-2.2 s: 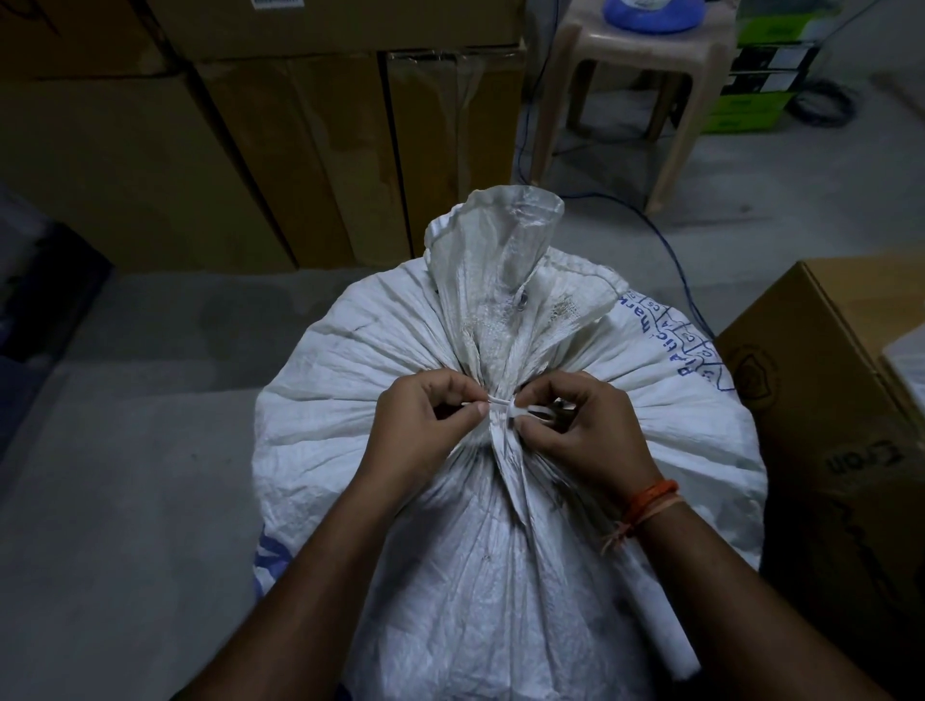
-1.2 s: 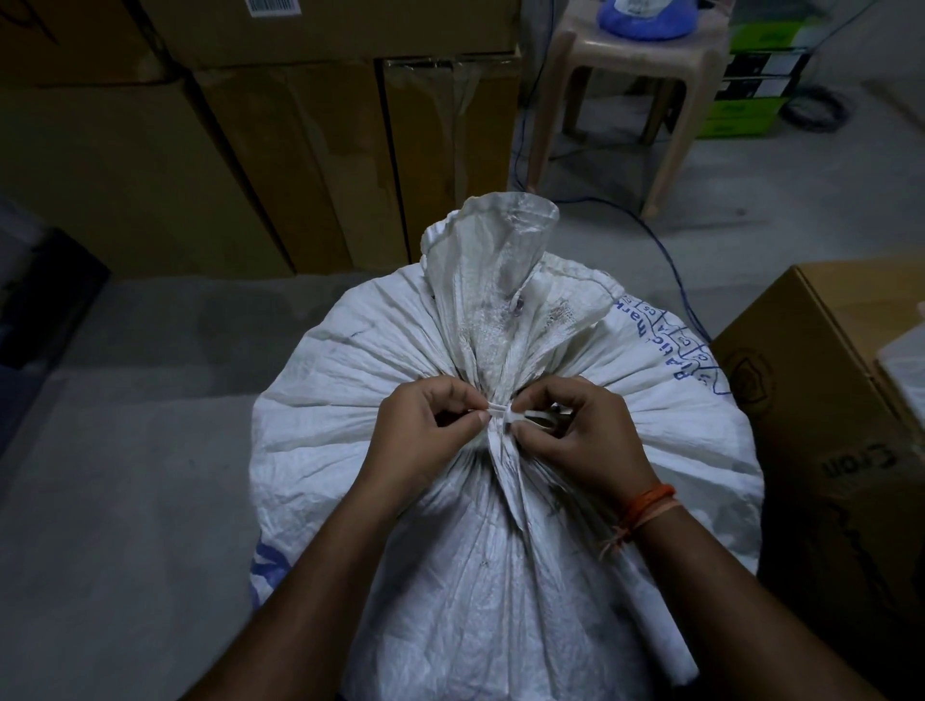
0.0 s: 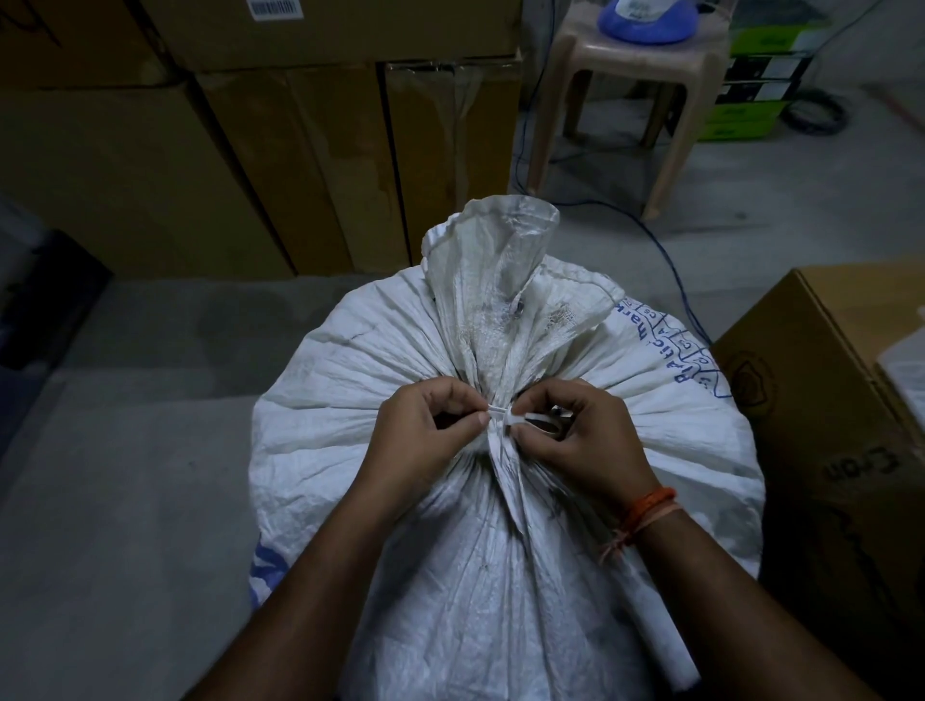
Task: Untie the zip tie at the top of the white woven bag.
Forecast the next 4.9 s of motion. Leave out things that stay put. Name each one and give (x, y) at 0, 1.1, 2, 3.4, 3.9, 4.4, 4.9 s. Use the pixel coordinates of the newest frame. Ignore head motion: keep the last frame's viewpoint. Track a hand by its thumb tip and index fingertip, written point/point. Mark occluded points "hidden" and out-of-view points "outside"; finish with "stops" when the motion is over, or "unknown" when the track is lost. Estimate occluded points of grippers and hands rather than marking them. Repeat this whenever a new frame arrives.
left hand: (483, 418)/(483, 413) (481, 416)/(483, 414) (488, 417)/(490, 414) (501, 423)/(507, 400) stops
right hand: (516, 432)/(519, 419) (515, 430)/(518, 419) (515, 430)/(518, 420) (531, 437)/(536, 417) (530, 420)/(534, 413) (536, 421)/(536, 414) (576, 470)/(575, 466)

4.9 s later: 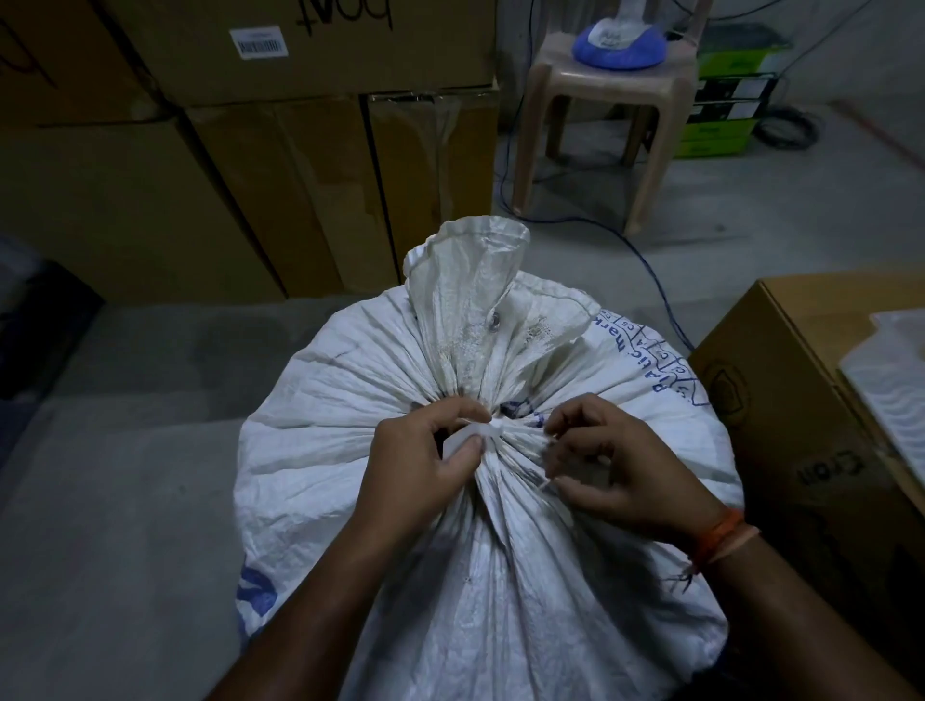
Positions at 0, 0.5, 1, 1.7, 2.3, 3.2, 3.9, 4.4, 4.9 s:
left hand: (478, 438)/(485, 418) (469, 440)/(477, 433) (481, 450)/(472, 433) (468, 445)/(480, 434) (468, 444)/(476, 433) (471, 450)/(476, 442) stops
right hand: (554, 480)/(552, 477) (510, 450)/(514, 449) (511, 444)/(523, 453) (498, 445)/(509, 448) (498, 445)/(506, 448) (507, 448)/(513, 449) (496, 448)/(504, 449) (510, 450)/(517, 453) (508, 456)/(516, 451)

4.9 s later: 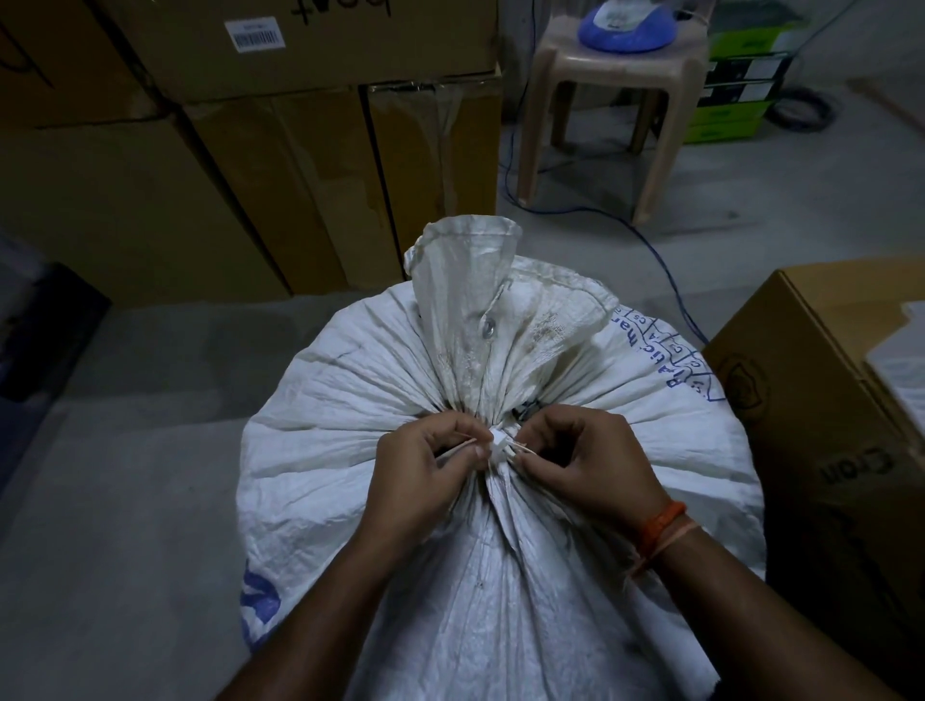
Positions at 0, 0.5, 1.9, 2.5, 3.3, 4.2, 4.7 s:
right hand: (517, 457)/(526, 452) (521, 452)/(528, 451) (516, 447)/(525, 447) (528, 449)/(531, 445) (527, 449)/(532, 448) (526, 447)/(530, 448) (540, 449)/(541, 448)

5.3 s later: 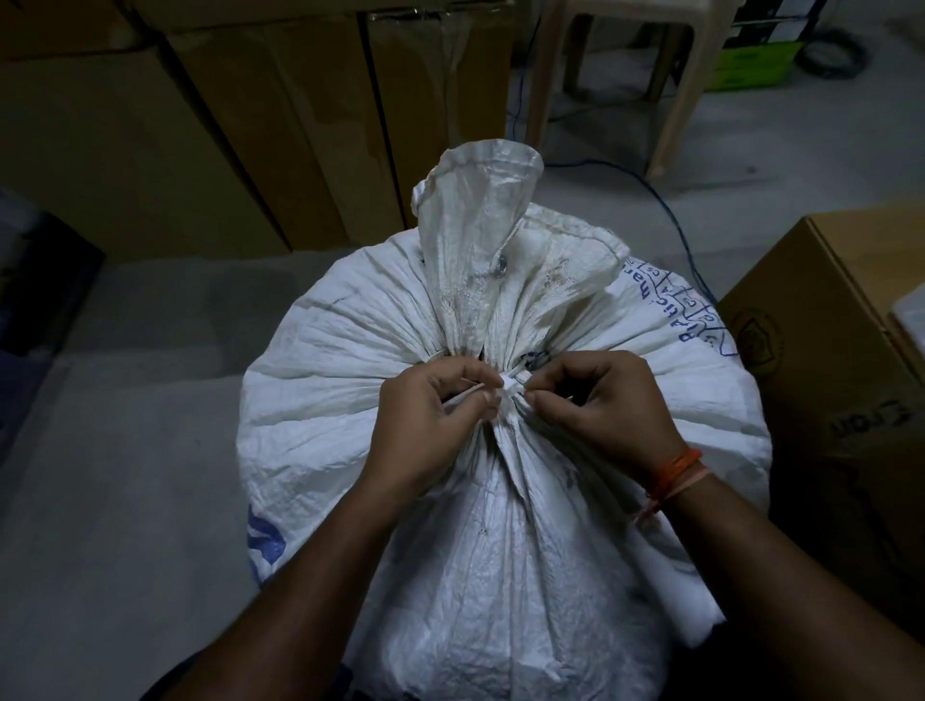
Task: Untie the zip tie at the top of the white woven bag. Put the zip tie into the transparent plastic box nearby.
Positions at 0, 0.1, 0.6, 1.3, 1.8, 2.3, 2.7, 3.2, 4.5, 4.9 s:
white zip tie: (513, 383) (509, 385) (508, 386) (499, 382) (505, 401) (576, 383) (672, 433) (812, 419) outside outside
left hand: (484, 394)/(494, 387) (482, 395)/(494, 387) (483, 394)/(493, 386) (457, 375)/(463, 373) (450, 389)/(452, 383) (405, 399)/(422, 375) (594, 460)/(634, 443) (626, 378)/(664, 381) outside outside
right hand: (533, 399)/(532, 398) (525, 397)/(525, 395) (522, 399)/(526, 398) (513, 395)/(516, 375) (554, 389)/(547, 386) (608, 417)/(607, 412) (724, 479)/(721, 487) (884, 516)/(901, 518) outside outside

